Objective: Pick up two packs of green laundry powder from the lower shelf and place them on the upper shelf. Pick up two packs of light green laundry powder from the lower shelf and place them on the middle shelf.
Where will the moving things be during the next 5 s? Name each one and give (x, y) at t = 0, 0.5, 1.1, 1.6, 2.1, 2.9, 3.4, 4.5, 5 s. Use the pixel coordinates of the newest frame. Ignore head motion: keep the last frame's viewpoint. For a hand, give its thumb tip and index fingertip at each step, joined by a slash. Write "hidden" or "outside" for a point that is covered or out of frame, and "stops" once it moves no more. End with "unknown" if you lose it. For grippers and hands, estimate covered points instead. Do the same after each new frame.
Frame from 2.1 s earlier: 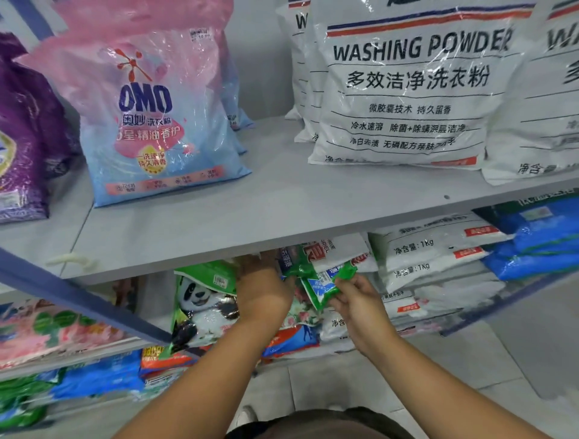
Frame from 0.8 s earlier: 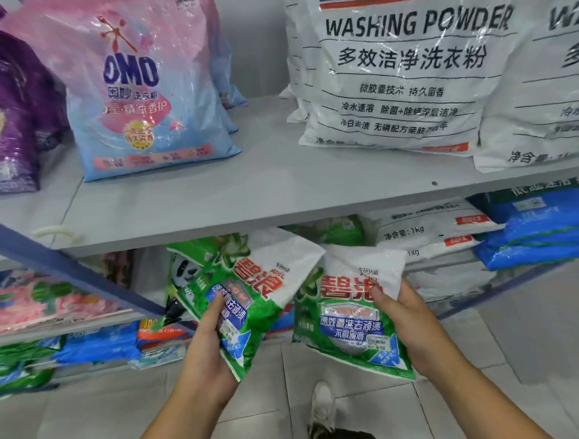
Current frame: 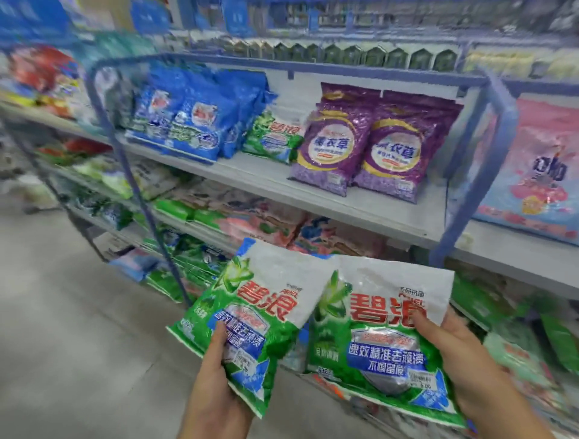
green and white Ariel laundry powder pack: (253, 317) (224, 205) (259, 126) (271, 137) (266, 102) (266, 102) (266, 102) (266, 102) hidden
green and white Ariel laundry powder pack: (382, 335) (335, 229) (341, 177) (333, 163) (277, 156) (284, 166) (274, 169) (284, 156) (279, 145)
left hand: (228, 319)/(259, 317) (198, 205)/(217, 201) (247, 122)/(261, 127) (262, 133)/(266, 166) (241, 117)/(238, 110) (246, 110)/(248, 99) (254, 132)/(241, 124) (251, 147)/(258, 128) (257, 179)/(265, 159)
right hand: (405, 318)/(399, 297) (341, 193)/(342, 180) (333, 142)/(337, 130) (315, 127)/(323, 116) (269, 127)/(274, 120) (295, 113)/(296, 110) (261, 140)/(278, 138) (266, 152)/(281, 139) (260, 184)/(278, 167)

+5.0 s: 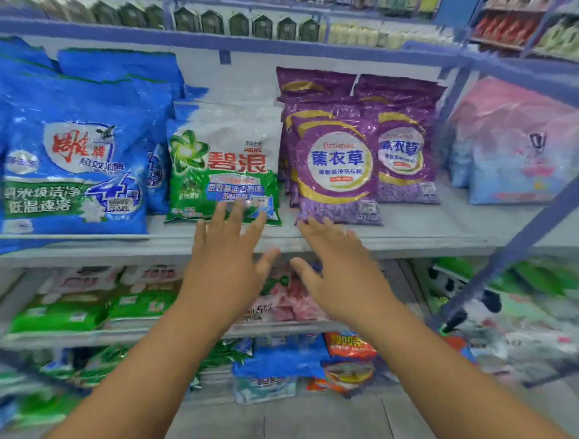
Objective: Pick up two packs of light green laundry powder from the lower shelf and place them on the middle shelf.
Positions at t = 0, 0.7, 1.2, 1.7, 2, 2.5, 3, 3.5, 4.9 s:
light green and white soap powder pack: (547, 276) (547, 276) (547, 276) (547, 276) (547, 276) (555, 273) (562, 288) (551, 289) outside
light green and white soap powder pack: hidden (537, 270) (537, 270) (537, 270) (537, 270) (539, 278) (558, 285) (531, 290) outside
left hand: (275, 245)/(262, 205) (508, 374)/(481, 324) outside/(545, 321) (560, 318)/(524, 291) (504, 275)/(480, 280) (511, 274)/(477, 271) (531, 308)/(477, 304) (513, 294)/(460, 303) outside/(552, 376)
right hand: (292, 255)/(299, 215) (547, 389)/(547, 350) outside outside (560, 280)/(551, 274) (539, 286)/(540, 276) (565, 304)/(573, 308) (554, 278)/(547, 281) outside

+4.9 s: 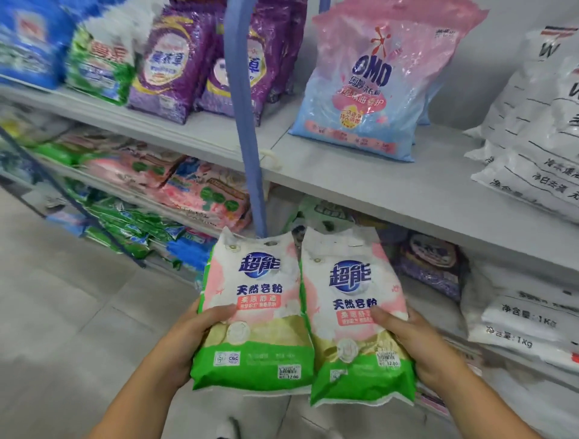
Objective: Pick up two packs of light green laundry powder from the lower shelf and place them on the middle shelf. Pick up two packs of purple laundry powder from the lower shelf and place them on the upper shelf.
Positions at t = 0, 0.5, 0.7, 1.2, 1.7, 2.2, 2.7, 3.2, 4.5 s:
light green and white soap powder pack: (255, 312) outside outside outside outside outside (27, 128) (11, 118) outside
light green and white soap powder pack: (355, 317) (153, 295) (98, 281) (53, 195) (32, 146) (52, 134) (61, 137) (55, 134) (25, 131)
left hand: (237, 315)/(240, 293) outside/(20, 297) outside outside outside (12, 115)/(32, 122) (41, 134)/(50, 126) (49, 141)/(63, 128) (58, 202)/(90, 193)
right hand: (369, 314)/(365, 301) (170, 292)/(177, 281) (118, 276)/(130, 267) (69, 190)/(81, 191) (50, 143)/(62, 148) (72, 127)/(88, 131) (82, 147)/(96, 143) (71, 156)/(87, 141) (67, 221)/(117, 226)

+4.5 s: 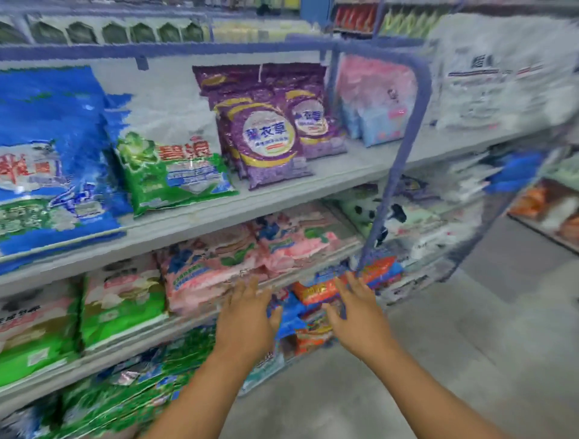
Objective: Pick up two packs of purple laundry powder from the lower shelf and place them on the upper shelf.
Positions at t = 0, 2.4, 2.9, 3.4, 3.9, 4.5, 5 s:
purple lavender laundry powder pack: hidden hidden (410, 191) (404, 197) (425, 215) (451, 233) (408, 223)
purple lavender laundry powder pack: (414, 188) hidden (427, 194) (431, 196) (448, 196) (460, 196) (419, 177)

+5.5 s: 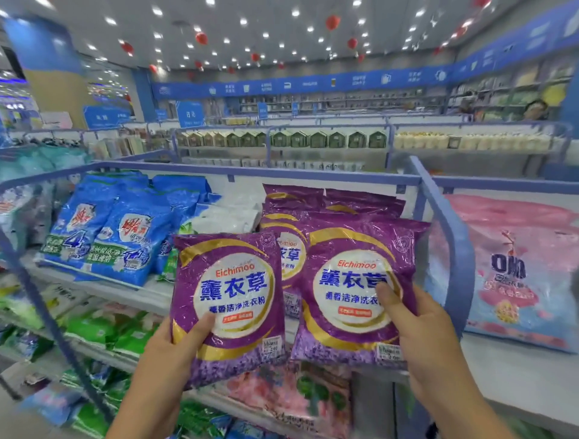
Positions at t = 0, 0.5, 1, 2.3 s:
purple lavender laundry powder pack: (231, 306) (271, 261) (286, 274) (273, 276)
purple lavender laundry powder pack: (356, 291) (352, 286) (351, 278) (345, 269)
left hand: (226, 312)/(213, 302) (258, 263)/(258, 257) (273, 278)/(256, 247) (289, 291)/(293, 257)
right hand: (376, 286)/(371, 279) (358, 286)/(380, 273) (358, 277)/(380, 272) (319, 297)/(341, 267)

